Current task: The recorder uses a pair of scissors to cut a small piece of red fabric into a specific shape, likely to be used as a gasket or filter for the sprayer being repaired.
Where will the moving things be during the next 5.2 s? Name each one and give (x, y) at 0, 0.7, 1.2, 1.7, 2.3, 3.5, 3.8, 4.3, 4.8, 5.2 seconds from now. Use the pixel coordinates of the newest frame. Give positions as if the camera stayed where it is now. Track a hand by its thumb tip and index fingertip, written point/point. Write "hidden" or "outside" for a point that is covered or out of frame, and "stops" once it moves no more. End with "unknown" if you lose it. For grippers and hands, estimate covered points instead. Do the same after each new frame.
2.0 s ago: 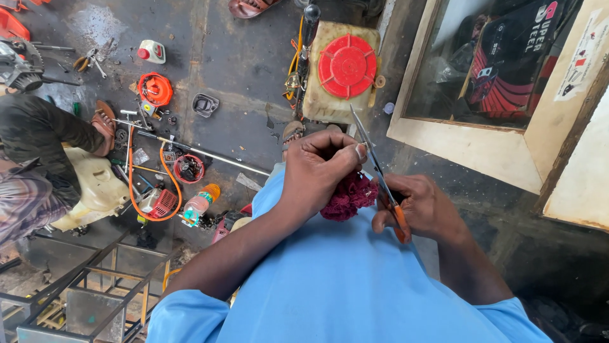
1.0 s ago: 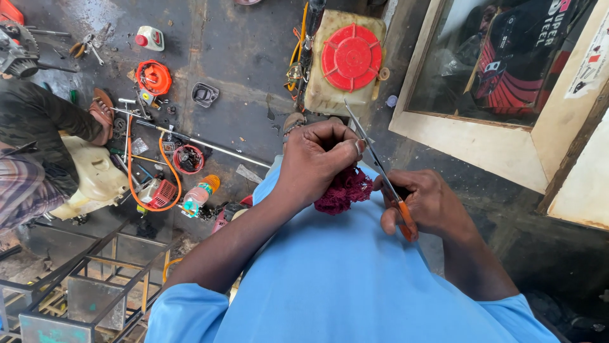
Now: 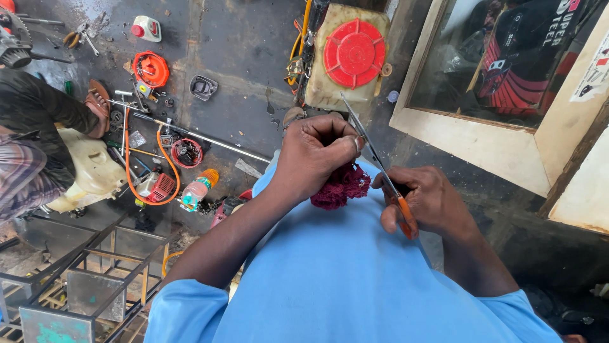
orange-handled scissors: (384, 176) (396, 180) (385, 176) (382, 175) (380, 171) (378, 169) (377, 172) (386, 148) (472, 135) (459, 135)
maroon cloth rag: (342, 186) (335, 186) (333, 181) (331, 179) (327, 176) (324, 177) (325, 178) (325, 184) (338, 192) (339, 191)
tiny pale gasket piece: (362, 137) (360, 140) (351, 133) hidden hidden hidden hidden (350, 140) (366, 155) (366, 157)
left hand: (356, 144)/(358, 146) (353, 141)/(349, 152) (347, 135)/(346, 142) (345, 134)/(344, 140) (339, 133)/(339, 138) (338, 133)/(338, 138) (340, 134)/(339, 140) (348, 141)/(344, 148) (360, 156)/(355, 159) (350, 148)/(358, 155)
right hand: (379, 228)/(380, 186) (410, 234)/(372, 187) (391, 231)/(373, 189) (378, 228)/(376, 188) (378, 220)/(378, 187) (373, 211)/(382, 187) (370, 218)/(375, 186) (373, 202)/(374, 167) (377, 163)/(388, 134) (375, 163)/(383, 137)

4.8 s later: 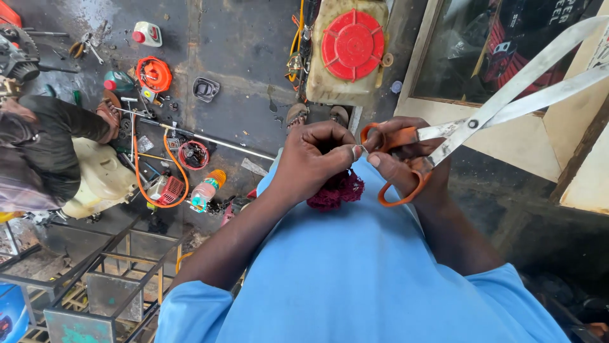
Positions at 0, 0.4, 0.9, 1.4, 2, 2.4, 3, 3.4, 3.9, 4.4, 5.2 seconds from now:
orange-handled scissors: (473, 124) (459, 125) (452, 121) (387, 162) (369, 158) (367, 158) (366, 154) (367, 154) (363, 159) (366, 155) (364, 138)
maroon cloth rag: (337, 190) (338, 188) (342, 193) (336, 164) (342, 171) (341, 170) (338, 168) (338, 165) (336, 162) (334, 161) (335, 141)
tiny pale gasket piece: (364, 151) (364, 152) (364, 151) (351, 108) (354, 116) hidden hidden hidden hidden hidden hidden
left hand: (357, 151)/(353, 155) (348, 143)/(356, 150) (357, 153)/(360, 148) (337, 114)/(339, 108) (346, 123)/(350, 115) (346, 122)/(349, 115) (341, 119)/(345, 112) (338, 117)/(343, 112) (337, 115)/(342, 107) (336, 112)/(338, 107) (334, 89)/(337, 87)
right hand: (376, 158)/(386, 128) (374, 158)/(381, 131) (375, 157)/(382, 128) (383, 220)/(391, 189) (353, 212)/(372, 191) (345, 215)/(365, 186) (348, 212)/(371, 184) (351, 207)/(368, 180) (346, 218)/(369, 185) (347, 206)/(366, 179) (345, 185)/(365, 156)

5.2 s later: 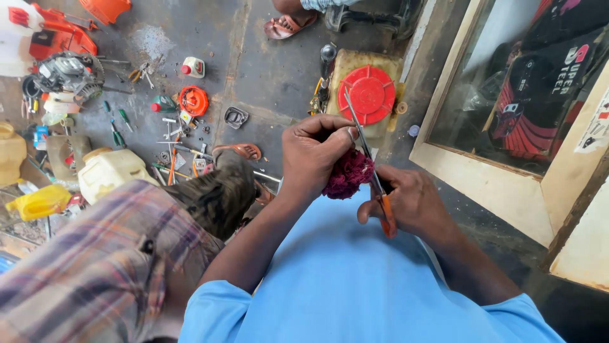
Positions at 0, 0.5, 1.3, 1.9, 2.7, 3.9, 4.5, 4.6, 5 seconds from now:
orange-handled scissors: (375, 175) (423, 156) (382, 152) (400, 161) (408, 156) (408, 148) (397, 151) stops
maroon cloth rag: (348, 175) (365, 152) (383, 120) (407, 130) (413, 125) (397, 135) (399, 122) stops
tiny pale gasket piece: hidden (392, 106) (438, 91) hidden hidden hidden hidden hidden (447, 86)
left hand: (350, 132)/(353, 130) (380, 110)/(384, 110) (426, 86)/(432, 87) (458, 92)/(463, 93) (465, 85)/(470, 85) (446, 99)/(447, 99) (443, 80)/(450, 80) stops
right hand: (355, 216)/(376, 191) (378, 197)/(376, 170) (347, 172)/(352, 158) (365, 181)/(373, 174) (373, 171)/(386, 167) (371, 163)/(390, 168) (360, 170)/(372, 168) (359, 170)/(375, 167) (353, 171)/(377, 167)

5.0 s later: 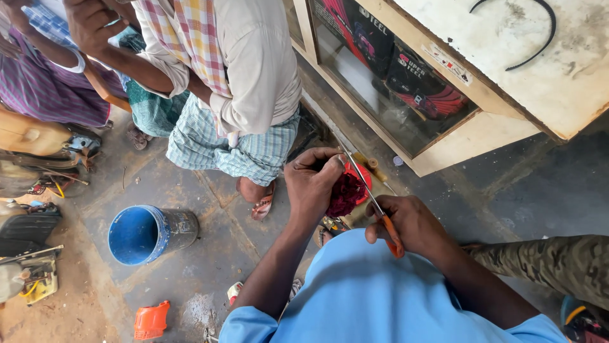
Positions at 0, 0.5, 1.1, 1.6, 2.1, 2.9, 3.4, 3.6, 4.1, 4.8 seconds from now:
orange-handled scissors: (372, 200) (370, 198) (372, 198) (371, 197) (368, 198) (368, 195) (384, 191) (460, 183) (446, 189) (476, 201)
maroon cloth rag: (345, 194) (345, 195) (347, 197) (347, 199) (348, 203) (350, 209) (342, 212) (348, 219) (354, 234) (354, 233)
tiny pale gasket piece: (344, 156) (343, 157) hidden hidden hidden hidden (347, 170) (357, 182) (367, 201) (366, 197)
left hand: (339, 159)/(342, 155) (338, 159)/(340, 156) (341, 162)/(345, 159) (341, 163)/(344, 160) (342, 167)/(346, 164) (345, 172)/(348, 171) (340, 176)/(343, 174) (348, 189)/(349, 187) (357, 202)/(360, 200) (359, 200)/(360, 198)
right hand: (362, 240)/(374, 221) (363, 235)/(374, 219) (369, 229)/(374, 216) (367, 227)/(373, 215) (362, 228)/(374, 215) (362, 222)/(362, 198) (366, 226)/(367, 202) (384, 200)/(391, 179) (375, 200)/(382, 178) (398, 200)/(411, 185)

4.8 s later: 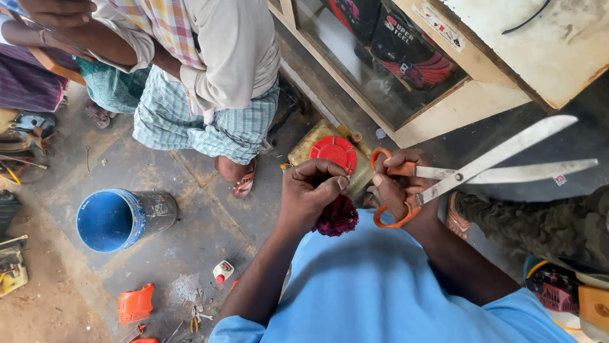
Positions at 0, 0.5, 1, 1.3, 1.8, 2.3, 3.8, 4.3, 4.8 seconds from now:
orange-handled scissors: (459, 176) (452, 176) (455, 177) (457, 178) (467, 167) (449, 159) (455, 148) (452, 156) (454, 171)
maroon cloth rag: (337, 216) (337, 218) (343, 221) (346, 221) (351, 220) (356, 205) (363, 193) (361, 197) (361, 203)
tiny pale gasket piece: (348, 178) (358, 179) (360, 180) (361, 181) (363, 183) (356, 176) (368, 166) (370, 171) (373, 175)
left hand: (341, 182)/(342, 179) (345, 177)/(353, 170) (357, 190)/(357, 179) (360, 189)/(360, 177) (365, 193)/(366, 177) (357, 178)/(354, 173) (362, 166)/(357, 166) (362, 171)/(353, 166) (363, 176)/(356, 171)
right hand: (381, 179)/(393, 163) (371, 183)/(384, 167) (373, 184)/(387, 166) (375, 186)/(388, 167) (378, 187)/(392, 168) (379, 194)/(384, 173) (377, 177)/(386, 160) (373, 183)/(381, 166) (373, 185)/(379, 171)

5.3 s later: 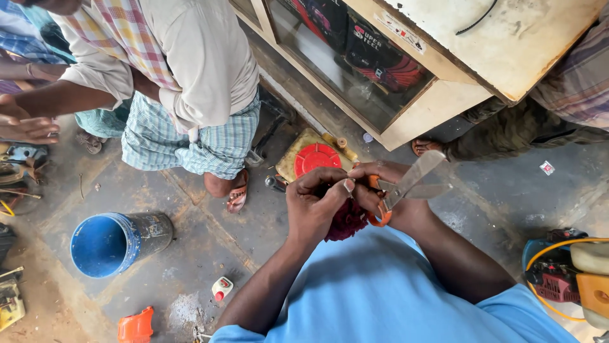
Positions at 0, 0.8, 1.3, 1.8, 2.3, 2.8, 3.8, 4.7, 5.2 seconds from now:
orange-handled scissors: (398, 192) (394, 199) (382, 204) (374, 198) (388, 195) (389, 196) (385, 196) stops
maroon cloth rag: (346, 221) (345, 214) (352, 207) (358, 219) (357, 224) stops
tiny pale gasket piece: (352, 181) (351, 170) (350, 162) hidden hidden hidden hidden hidden hidden
left hand: (346, 181)/(348, 179) (339, 174)/(338, 168) (344, 168)/(344, 159) (350, 183)/(347, 181) (351, 194)/(348, 190) stops
right hand: (356, 189)/(357, 172) (377, 242)/(381, 217) (365, 243)/(389, 232) (389, 217)/(380, 181) (409, 195)/(410, 160) (417, 189)/(413, 162) (410, 188)/(408, 173) (407, 196)/(404, 178) (401, 197)/(403, 180)

